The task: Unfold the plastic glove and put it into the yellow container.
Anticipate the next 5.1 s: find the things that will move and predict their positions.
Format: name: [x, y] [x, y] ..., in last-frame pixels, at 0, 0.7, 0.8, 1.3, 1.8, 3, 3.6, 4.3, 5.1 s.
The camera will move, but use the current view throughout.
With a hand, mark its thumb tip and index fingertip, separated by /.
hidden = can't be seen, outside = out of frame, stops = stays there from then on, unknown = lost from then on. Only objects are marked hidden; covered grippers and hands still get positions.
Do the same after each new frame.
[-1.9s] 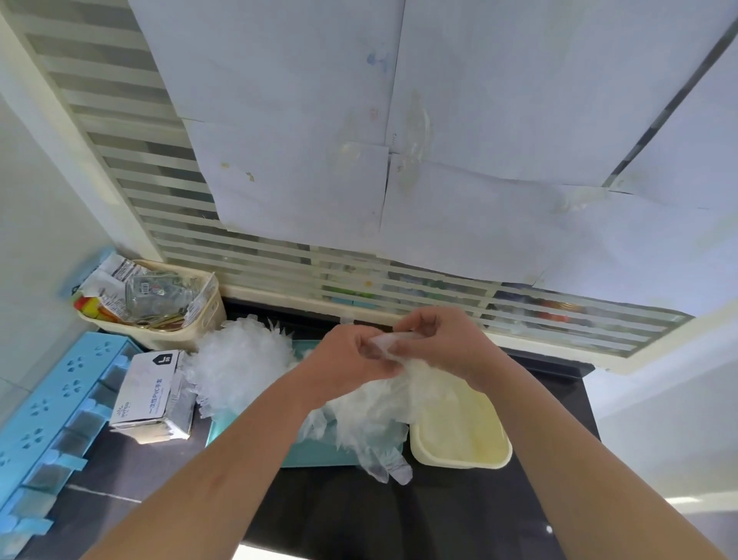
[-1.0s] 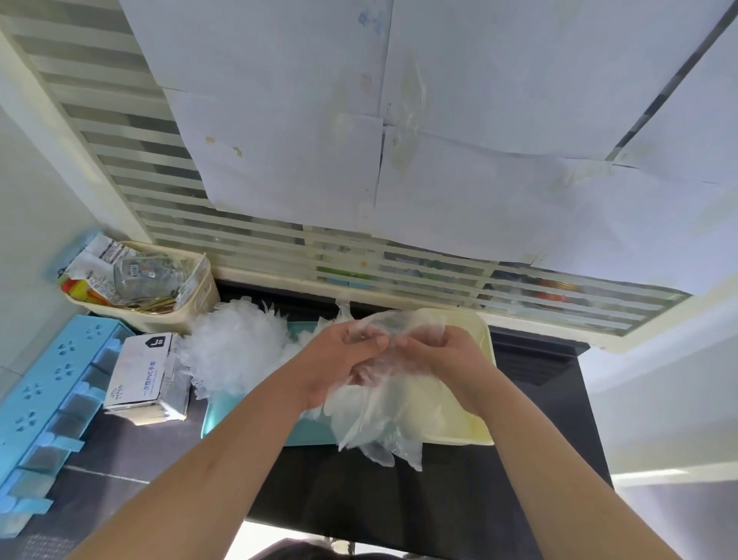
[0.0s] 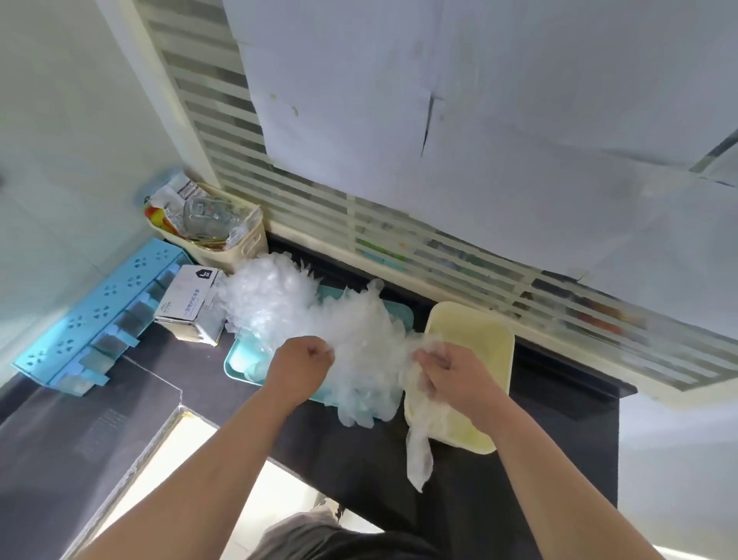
clear plastic glove: [422, 404] [449, 388] [464, 388] [483, 385] [504, 381] [459, 377] hidden hidden hidden
clear plastic glove: hidden hidden hidden hidden hidden hidden hidden [370, 380] [405, 419]
left hand: [329, 352]/[323, 368] [433, 343]/[447, 343] [441, 321]/[451, 320] [439, 349]/[444, 352] [479, 337]/[463, 314] [374, 353]/[356, 346] [334, 310]/[323, 330] [349, 288]/[367, 290] [397, 447]/[401, 443]
right hand: [418, 351]/[414, 366] [459, 359]/[445, 350] [465, 353]/[464, 357] [516, 345]/[516, 359] [530, 337]/[521, 342] [445, 353]/[449, 341] [383, 339]/[392, 318] [380, 307]/[386, 306] [434, 392]/[422, 383]

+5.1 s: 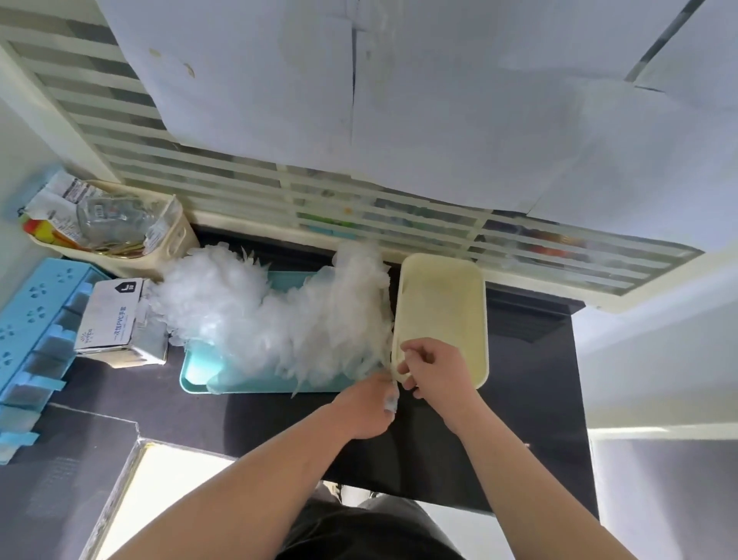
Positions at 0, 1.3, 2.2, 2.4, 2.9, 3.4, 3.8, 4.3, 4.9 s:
clear plastic glove: [390, 387] [395, 323] [383, 333] [393, 326] [432, 339] [400, 313] [384, 288] [395, 280] [460, 318]
left hand: [387, 415]/[389, 411] [396, 302]/[369, 260] [373, 281]/[375, 289] [356, 261]/[351, 268] [340, 281]/[348, 293] [308, 241]/[309, 259] [316, 223]/[329, 230] [351, 232]/[375, 235] [417, 281]/[419, 282]
right hand: [414, 354]/[400, 348] [412, 318]/[404, 283] [378, 287]/[368, 293] [408, 289]/[410, 288] [436, 307]/[434, 303] [394, 291]/[395, 299] [387, 286]/[381, 272] [411, 272]/[393, 260] [489, 279]/[498, 291]

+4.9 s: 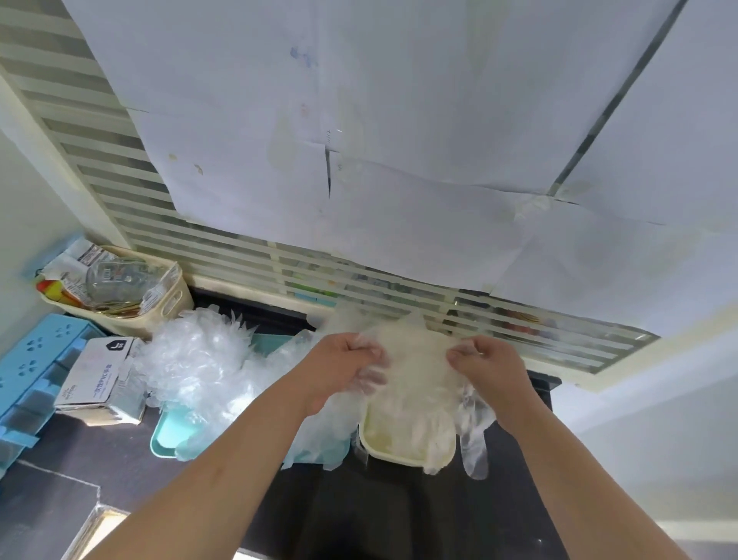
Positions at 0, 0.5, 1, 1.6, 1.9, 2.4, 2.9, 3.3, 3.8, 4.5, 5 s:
clear plastic glove: [421, 393] [468, 428] [439, 403] [424, 385] [412, 384] [417, 381] [417, 381] hidden hidden hidden hidden
clear plastic glove: hidden hidden hidden hidden hidden hidden hidden hidden [334, 352] [321, 364] [333, 383]
left hand: [381, 354]/[384, 355] [404, 375]/[404, 358] [418, 335]/[422, 357] [397, 362]/[390, 347] [360, 368]/[373, 363] [331, 372]/[323, 360] [321, 386]/[314, 371] [374, 361]/[377, 351] [331, 345]/[325, 340] [300, 349]/[279, 326] [322, 338]/[326, 338]
right hand: [449, 355]/[458, 368] [490, 382]/[489, 390] [440, 352]/[439, 355] [411, 426]/[409, 402] [384, 410]/[396, 392] [386, 383]/[374, 376] [354, 404]/[352, 377] [408, 410]/[387, 390] [366, 371]/[363, 379] [348, 351]/[338, 359] [338, 353]/[341, 363]

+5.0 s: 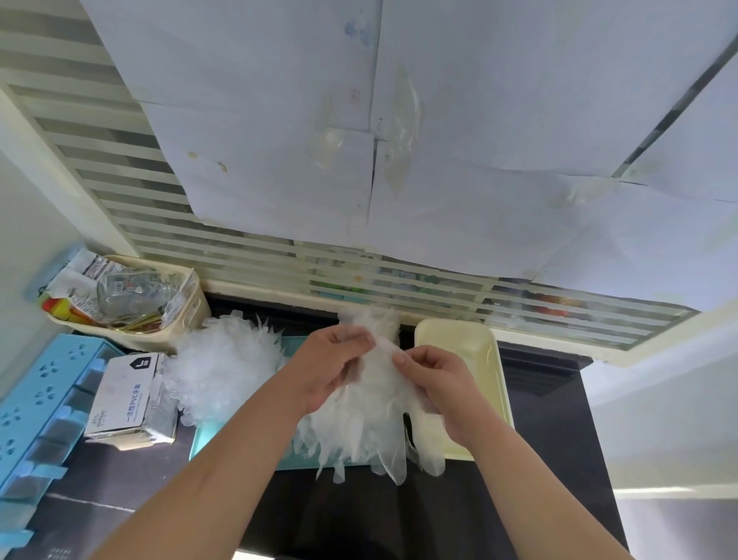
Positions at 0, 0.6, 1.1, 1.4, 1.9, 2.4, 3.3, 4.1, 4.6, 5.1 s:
clear plastic glove: [392, 387] [407, 399] [448, 415] [451, 407] [434, 414] [380, 374] [372, 372] [381, 385] [449, 403] [517, 383]
left hand: [374, 341]/[376, 340] [387, 348]/[390, 365] [388, 353]/[364, 340] [358, 357]/[352, 362] [338, 371]/[340, 386] [342, 362]/[339, 361] [353, 349]/[355, 364] [317, 335]/[326, 359] [366, 342]/[366, 359] [462, 382]/[464, 345]
right hand: [395, 356]/[396, 366] [397, 354]/[389, 368] [445, 362]/[452, 399] [442, 355]/[446, 393] [418, 367]/[430, 388] [388, 351]/[377, 352] [381, 340]/[369, 346] [408, 350]/[397, 349] [460, 357]/[451, 355] [505, 336]/[494, 337]

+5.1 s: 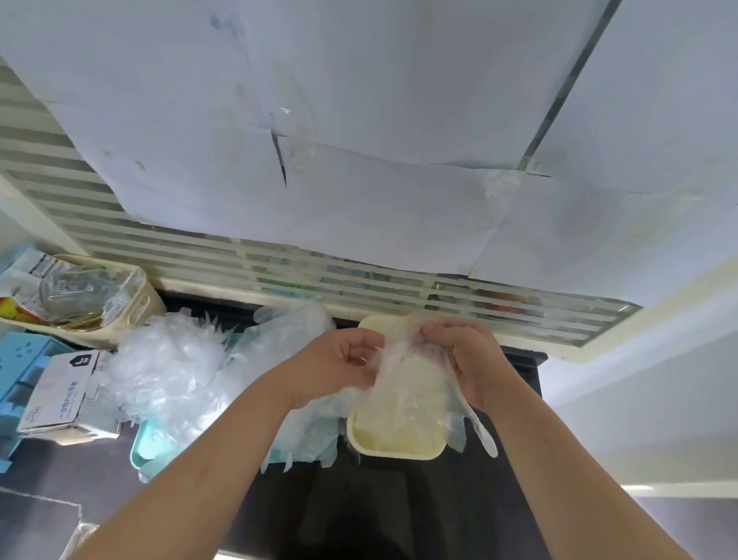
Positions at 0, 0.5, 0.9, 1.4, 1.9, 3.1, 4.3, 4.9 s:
clear plastic glove: [413, 381] [422, 381] [442, 390] [424, 374] [394, 377] [379, 375] [379, 375] hidden
clear plastic glove: hidden hidden hidden hidden hidden hidden [316, 440] [307, 360]
left hand: [377, 380]/[387, 342] [360, 348]/[361, 365] [387, 358]/[393, 362] [391, 332]/[393, 332] [379, 357]/[366, 344] [260, 338]/[262, 334] [248, 401]/[255, 395] [287, 364]/[292, 346]
right hand: [423, 333]/[415, 334] [457, 333]/[446, 337] [455, 343]/[445, 353] [437, 339]/[435, 348] [399, 382]/[384, 361] [281, 374]/[304, 316] [312, 432]/[310, 431] [318, 371]/[301, 368]

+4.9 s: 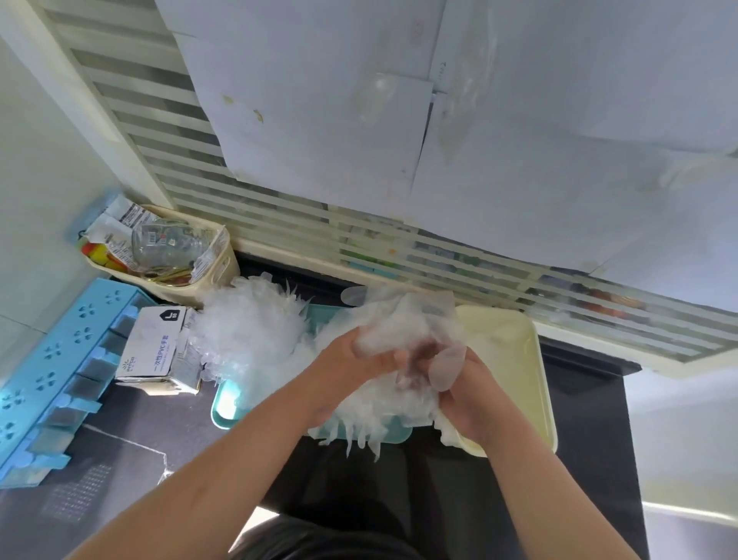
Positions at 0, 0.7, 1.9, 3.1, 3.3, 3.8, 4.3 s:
clear plastic glove: [415, 346] [397, 367] [477, 396] [513, 381] [509, 378] [488, 365] [501, 371]
left hand: [409, 351]/[398, 329] [379, 323]/[388, 335] [410, 324]/[405, 316] [451, 331]/[450, 325] [438, 350]/[441, 338] [392, 379]/[398, 371] [350, 390]/[352, 362]
right hand: [422, 358]/[402, 353] [405, 363]/[399, 352] [509, 378]/[493, 377] [520, 339]/[517, 348] [516, 340]/[513, 317] [452, 395]/[456, 382] [424, 360]/[410, 356]

